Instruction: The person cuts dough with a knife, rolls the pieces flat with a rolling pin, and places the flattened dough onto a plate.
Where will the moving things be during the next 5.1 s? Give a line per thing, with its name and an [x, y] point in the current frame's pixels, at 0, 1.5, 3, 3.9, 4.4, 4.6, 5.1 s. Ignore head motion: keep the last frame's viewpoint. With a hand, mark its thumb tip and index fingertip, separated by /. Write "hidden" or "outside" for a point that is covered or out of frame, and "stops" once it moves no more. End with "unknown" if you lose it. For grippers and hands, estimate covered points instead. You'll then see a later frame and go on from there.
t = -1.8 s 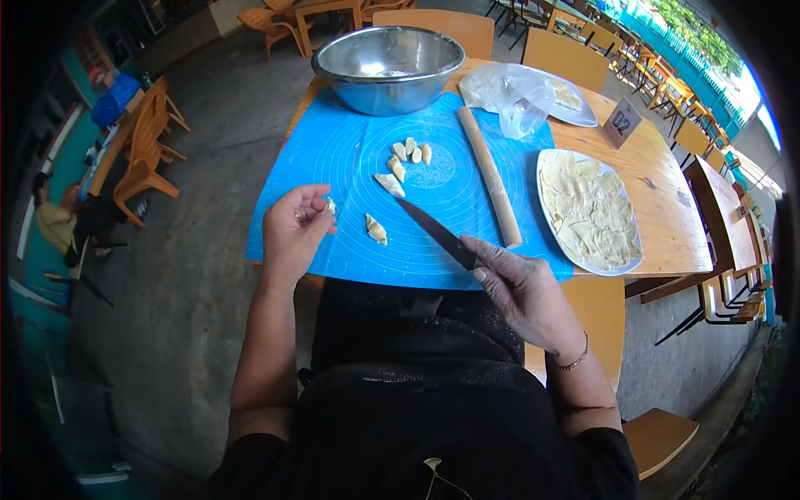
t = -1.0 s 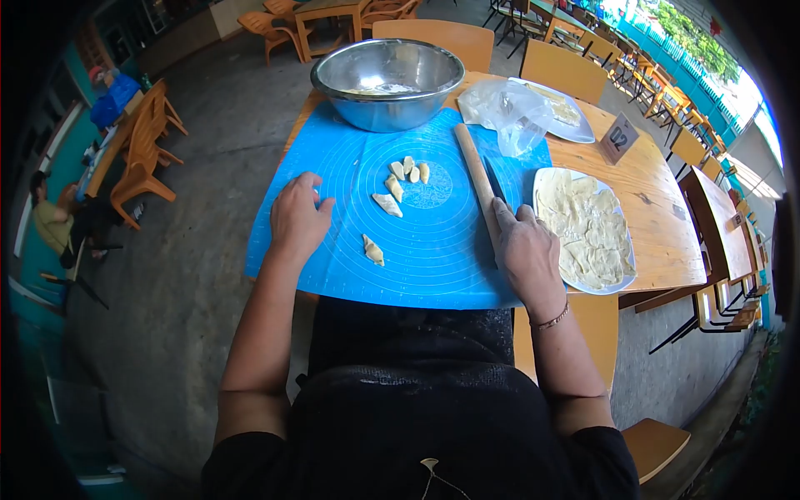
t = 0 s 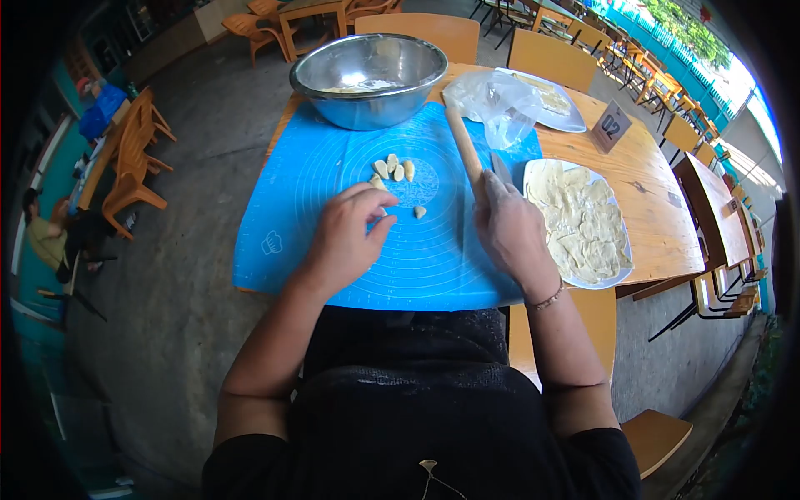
wooden rolling pin: [475, 171] [464, 213] [522, 185] [473, 264] [473, 274] [473, 275] [469, 281]
left hand: [393, 221]/[396, 202] [443, 243]/[440, 231] [417, 208]/[418, 194] [462, 233]/[456, 196] [448, 250]/[448, 204] [448, 256]/[442, 208] [437, 285]/[438, 217]
right hand: [487, 200]/[491, 176] [496, 260]/[502, 234] [535, 230]/[552, 231] [483, 283]/[514, 281] [476, 302]/[507, 286] [477, 305]/[505, 286] [488, 308]/[499, 279]

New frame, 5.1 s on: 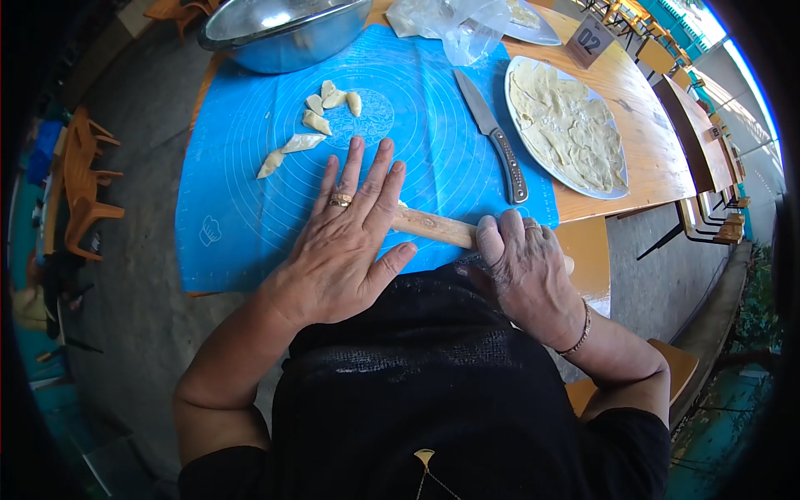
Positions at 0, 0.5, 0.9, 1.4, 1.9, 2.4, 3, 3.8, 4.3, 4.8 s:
wooden rolling pin: [450, 231] [446, 235] [451, 238] [444, 255] [432, 214] [451, 169] [438, 177] [442, 172] [438, 173] [435, 166]
small dough piece: [401, 204] [401, 204] [389, 218] [372, 238] [384, 212] [400, 179] [389, 179] hidden hidden [403, 170]
left hand: [411, 245]/[399, 157] [404, 231]/[396, 180] [409, 222]/[402, 204] [371, 248]/[381, 229] [356, 196]/[367, 180] [350, 165]/[386, 167] [440, 205]/[393, 189] [400, 167]/[392, 163] [394, 162]/[396, 161] [383, 160]/[392, 152]
right hand: [477, 259]/[488, 224] [497, 256]/[488, 223] [503, 253]/[486, 222] [501, 255]/[466, 218] [508, 199]/[480, 165] [479, 233]/[478, 193] [474, 257]/[475, 231] [475, 257]/[478, 227] [486, 238]/[490, 209] [465, 252]/[466, 226]

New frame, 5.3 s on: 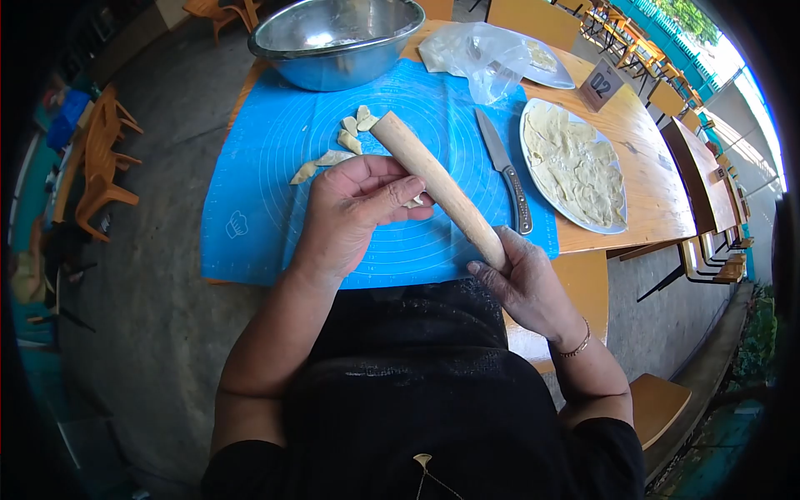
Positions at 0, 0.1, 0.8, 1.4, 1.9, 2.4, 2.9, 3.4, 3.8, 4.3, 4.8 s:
wooden rolling pin: [450, 196] [449, 196] [451, 197] [447, 202] [479, 156] [445, 163] [393, 214] [393, 210] [394, 213] [392, 232] [396, 223]
small dough piece: [414, 201] [410, 203] [402, 203] [407, 204] [401, 209] [393, 214] [384, 220] stops
left hand: [411, 173]/[418, 165] [412, 176]/[416, 167] [406, 171]/[414, 170] [419, 165]/[426, 174] [421, 204]/[414, 208] [390, 195]/[391, 167] [358, 198]/[343, 141] [369, 181]/[338, 133] unknown
right hand: [473, 263]/[477, 244] [474, 262]/[478, 242] [470, 266]/[474, 247] [489, 250]/[493, 230] [504, 214]/[520, 203] [483, 199]/[498, 207] [421, 176]/[441, 178] [400, 167]/[411, 116] [388, 172]/[412, 116] [397, 203]/[423, 137] unknown

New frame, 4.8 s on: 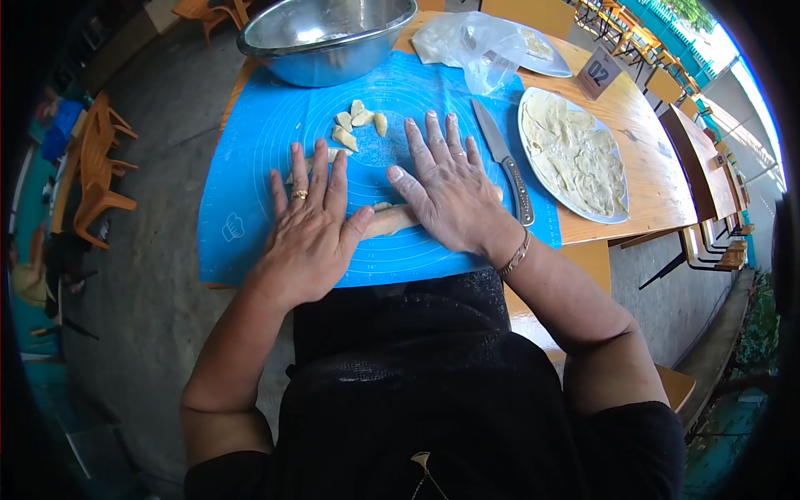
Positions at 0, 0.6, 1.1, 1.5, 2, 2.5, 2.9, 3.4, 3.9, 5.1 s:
wooden rolling pin: [395, 219] [393, 224] [391, 219] [394, 233] [389, 227] [387, 233] [385, 253] [398, 262] [403, 246] [396, 204]
small dough piece: [384, 207] [384, 207] hidden hidden hidden hidden [395, 234] [412, 256] [396, 250] [414, 203]
left hand: [367, 206]/[332, 148] [371, 215]/[339, 157] [370, 209]/[336, 149] [385, 213]/[339, 142] [390, 212]/[342, 134] [389, 211]/[346, 135] [382, 213]/[352, 136] [393, 221]/[389, 213] [416, 254]/[410, 238] [374, 180]/[387, 162]

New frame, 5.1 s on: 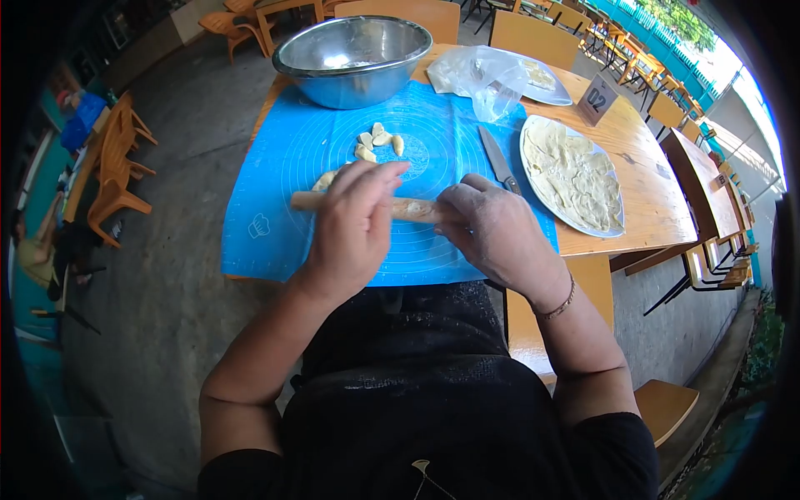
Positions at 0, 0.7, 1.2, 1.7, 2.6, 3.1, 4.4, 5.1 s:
wooden rolling pin: [410, 210] [411, 229] [414, 234] [407, 239] [467, 174] [414, 136] [416, 104] [408, 110]
small dough piece: [425, 209] [418, 229] hidden hidden hidden [330, 182] hidden hidden
left hand: [392, 185]/[404, 170] [408, 230]/[403, 219] [407, 221]/[405, 218] [358, 171]/[360, 182] [325, 156]/[327, 149] [330, 150]/[345, 152] [357, 135]/[357, 119] [370, 152]/[393, 132]
right hand: [447, 224]/[450, 205] [435, 240]/[438, 221] [441, 242]/[442, 223] [442, 250]/[445, 230] [513, 217]/[521, 200] [449, 183]/[454, 192] [442, 147]/[439, 167] [435, 155]/[437, 174]

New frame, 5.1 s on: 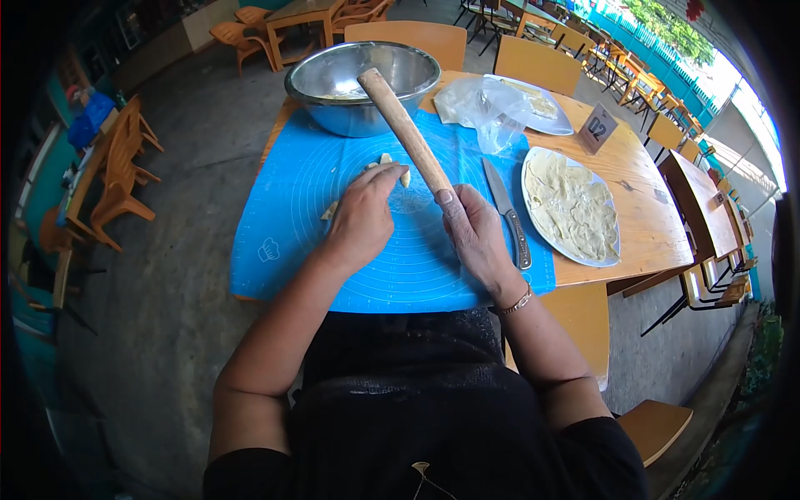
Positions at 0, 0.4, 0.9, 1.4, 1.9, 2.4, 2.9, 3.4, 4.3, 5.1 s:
wooden rolling pin: [416, 145] [414, 145] [389, 161] [377, 151] [356, 150] [362, 152] [361, 153] [361, 152] [344, 126] [369, 150]
clear plastic flour bag: [482, 109] [482, 109] [482, 109] [482, 109] [479, 104] [472, 110] [473, 111] [478, 108] [464, 100] [464, 100]
left hand: [379, 185]/[401, 166] [386, 184]/[388, 178] [340, 67]/[362, 84] [289, 62]/[307, 72] [291, 65]/[310, 80] [289, 72]/[310, 83] [289, 74]/[310, 85] [283, 74]/[307, 84] [305, 71]/[313, 79] [331, 74]/[340, 98]
right hand: [440, 190]/[442, 208] [440, 192]/[441, 208] [422, 199]/[429, 210] [530, 124]/[538, 137] [475, 101]/[473, 93] [447, 107]/[440, 97] [447, 115]/[444, 95] [501, 116]/[493, 111] [356, 143]/[354, 116] [383, 165]/[391, 157]

